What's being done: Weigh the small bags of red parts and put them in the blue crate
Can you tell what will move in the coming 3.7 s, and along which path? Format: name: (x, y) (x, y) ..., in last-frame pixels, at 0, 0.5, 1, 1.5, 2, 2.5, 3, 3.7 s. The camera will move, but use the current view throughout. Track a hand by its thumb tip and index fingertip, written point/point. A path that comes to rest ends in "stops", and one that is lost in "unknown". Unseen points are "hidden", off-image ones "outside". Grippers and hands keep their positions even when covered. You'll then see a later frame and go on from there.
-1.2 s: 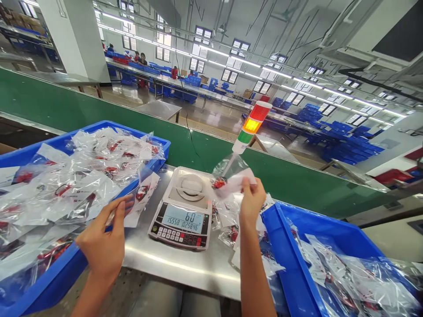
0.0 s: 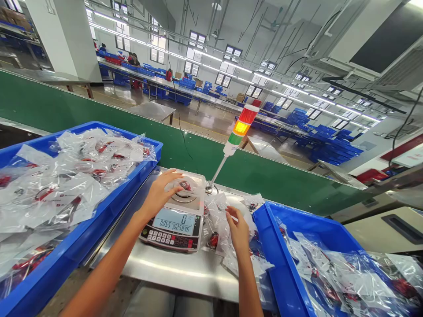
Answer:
clear bag of red parts with white label: (183, 187) (182, 191) (182, 191) (182, 191) (182, 191) (182, 191) (180, 183) (132, 184)
clear bag of red parts with white label: (216, 231) (216, 231) (216, 231) (216, 231) (216, 231) (216, 231) (226, 199) (182, 190)
left hand: (183, 183)/(183, 177) (157, 186)/(158, 185) (152, 187)/(155, 188) (156, 183)/(159, 183) (151, 187)/(154, 187) (143, 203)/(150, 199) (180, 177)/(183, 179) (118, 173)/(119, 175)
right hand: (227, 212)/(226, 208) (211, 200)/(208, 196) (211, 200)/(208, 196) (212, 197)/(210, 194) (214, 200)/(211, 199) (224, 221)/(223, 219) (245, 193)/(244, 195) (209, 198)/(211, 187)

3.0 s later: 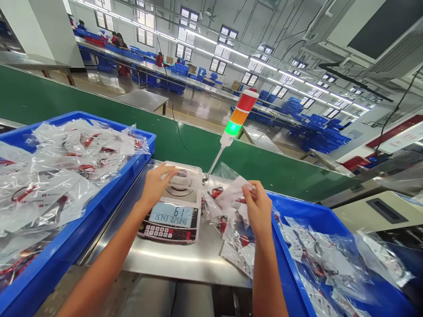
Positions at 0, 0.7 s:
clear bag of red parts with white label: (176, 177) (122, 180)
clear bag of red parts with white label: (224, 192) (178, 184)
left hand: (175, 170)/(178, 172) (104, 169)/(106, 171)
right hand: (243, 185)/(242, 187) (206, 191)/(208, 180)

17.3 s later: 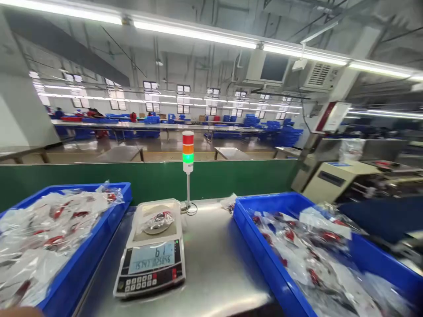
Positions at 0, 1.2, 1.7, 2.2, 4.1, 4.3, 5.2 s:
clear bag of red parts with white label: (157, 221) (157, 221) (157, 221) (157, 221) (89, 278) (102, 284) (87, 307)
clear bag of red parts with white label: hidden hidden hidden (216, 250) (153, 217) (153, 217) (157, 211)
clear bag of red parts with white label: hidden hidden hidden (213, 275) (218, 290) (218, 298) (215, 220)

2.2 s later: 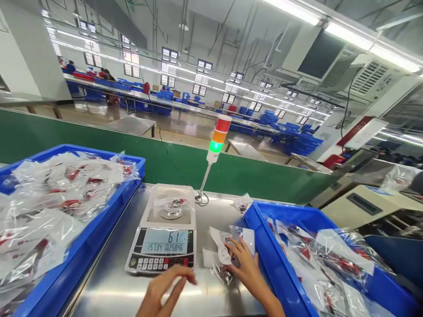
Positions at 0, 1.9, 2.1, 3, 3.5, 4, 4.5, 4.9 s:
clear bag of red parts with white label: (172, 206) (104, 253) (115, 258) (102, 281) stops
clear bag of red parts with white label: (223, 244) (171, 202) (171, 202) (175, 197) (130, 233) (203, 302) (193, 307) (229, 281)
clear bag of red parts with white label: (218, 267) (221, 282) (221, 289) (236, 219) (170, 205) stops
clear bag of red parts with white label: (243, 240) (246, 248) stops
left hand: (185, 279)/(193, 284) (85, 271)/(84, 261) (98, 273)/(102, 266) (177, 190)/(180, 192) (111, 212)/(114, 214) (184, 299)/(183, 309) (169, 281)/(170, 290) (167, 275)/(169, 277)
right hand: (229, 265)/(222, 246) (224, 263)/(221, 249) (221, 273)/(218, 265) (241, 225)/(242, 219) (200, 211)/(193, 205) (220, 291)/(210, 293) (216, 288)/(205, 291) (248, 276)/(239, 278)

